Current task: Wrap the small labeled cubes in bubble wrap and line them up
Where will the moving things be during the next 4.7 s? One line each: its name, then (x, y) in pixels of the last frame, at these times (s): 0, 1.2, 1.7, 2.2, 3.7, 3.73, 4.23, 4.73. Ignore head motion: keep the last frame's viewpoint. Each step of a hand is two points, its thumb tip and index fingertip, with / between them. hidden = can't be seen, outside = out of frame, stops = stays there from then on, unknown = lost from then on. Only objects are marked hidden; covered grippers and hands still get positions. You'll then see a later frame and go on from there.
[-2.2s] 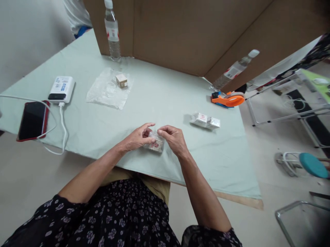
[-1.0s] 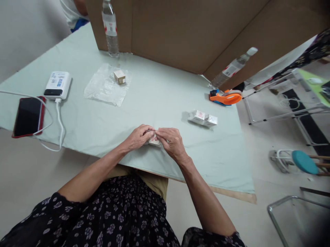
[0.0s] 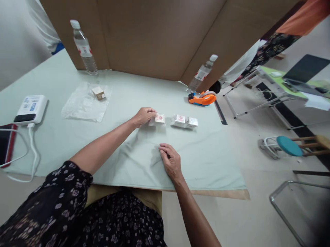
small white and brown labeled cube: (98, 93) (98, 93) (108, 104) (121, 148) (116, 149) (116, 149) (113, 150) (104, 150)
bubble wrap sheet: (86, 103) (84, 100) (96, 115) (112, 147) (118, 137) (118, 137) (115, 136) (114, 136)
left hand: (156, 116)/(158, 116) (87, 116)/(93, 115) (104, 132)/(107, 132) (117, 175)/(120, 175) (116, 143)/(116, 146) (116, 143)/(116, 146) (116, 145)/(115, 145) (97, 146)/(96, 150)
right hand: (162, 150)/(158, 149) (106, 101)/(112, 95) (106, 107)/(110, 104) (122, 153)/(121, 143) (124, 148)/(128, 152) (124, 148)/(128, 152) (119, 160)/(114, 155) (115, 155)/(110, 150)

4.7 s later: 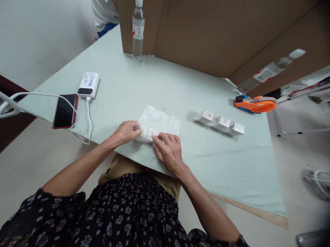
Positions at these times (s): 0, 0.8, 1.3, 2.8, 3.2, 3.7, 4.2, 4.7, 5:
small white and brown labeled cube: (146, 136) (148, 137) (156, 140) (161, 141) (160, 142) (160, 137) (160, 137) (160, 142) (161, 139)
bubble wrap sheet: (158, 126) (162, 126) (166, 129) (164, 129) (161, 127) stops
left hand: (140, 131)/(138, 134) (145, 132)/(141, 131) (152, 137)/(156, 139) (156, 141)/(159, 140) (157, 140)/(161, 140) (158, 141)/(164, 132) (157, 140)/(163, 131) (158, 141)/(165, 135) (158, 140)/(162, 137)
right hand: (155, 143)/(151, 137) (153, 141)/(151, 136) (157, 148)/(155, 145) (166, 140)/(174, 131) (164, 137)/(174, 126) (163, 141)/(161, 126) (168, 134)/(165, 121) (164, 125)/(159, 127) (163, 127)/(157, 122)

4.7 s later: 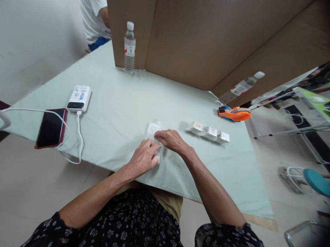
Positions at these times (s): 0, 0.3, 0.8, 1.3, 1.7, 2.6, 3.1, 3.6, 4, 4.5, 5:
small white and brown labeled cube: (156, 156) (157, 153) (157, 154) (157, 155) (153, 153) (152, 157) (156, 154) (156, 152) (156, 152) (158, 149) (155, 147)
bubble wrap sheet: (153, 139) (154, 138) (154, 139) (157, 143) (159, 147) (152, 156) (156, 151) (156, 150) (156, 149) (157, 147) (155, 146)
left hand: (153, 155)/(160, 148) (153, 154)/(157, 150) (153, 154)/(158, 150) (153, 154)/(158, 150) (152, 153)/(154, 151) (147, 156)/(154, 148) (156, 154)/(157, 138) (155, 152)/(154, 133) (157, 150)/(156, 133) (156, 145)/(156, 133) (155, 142)/(155, 134)
right hand: (158, 137)/(154, 139) (157, 139)/(151, 134) (156, 130)/(159, 128) (158, 129)/(161, 131) (160, 148)/(158, 149) (157, 162)/(150, 152) (156, 154)/(155, 146) (160, 141)/(159, 142) (160, 139)/(160, 142) (160, 142)/(159, 143) (155, 152)/(156, 145)

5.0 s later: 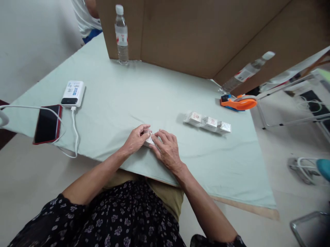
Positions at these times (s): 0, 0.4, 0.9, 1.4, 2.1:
left hand: (150, 135)/(151, 127) (149, 135)/(151, 130) (147, 138)/(148, 129) (148, 145)/(155, 125) (144, 144)/(145, 127)
right hand: (150, 145)/(150, 137) (153, 150)/(157, 138) (151, 147)/(150, 140) (155, 145)/(154, 139) (169, 150)/(168, 145)

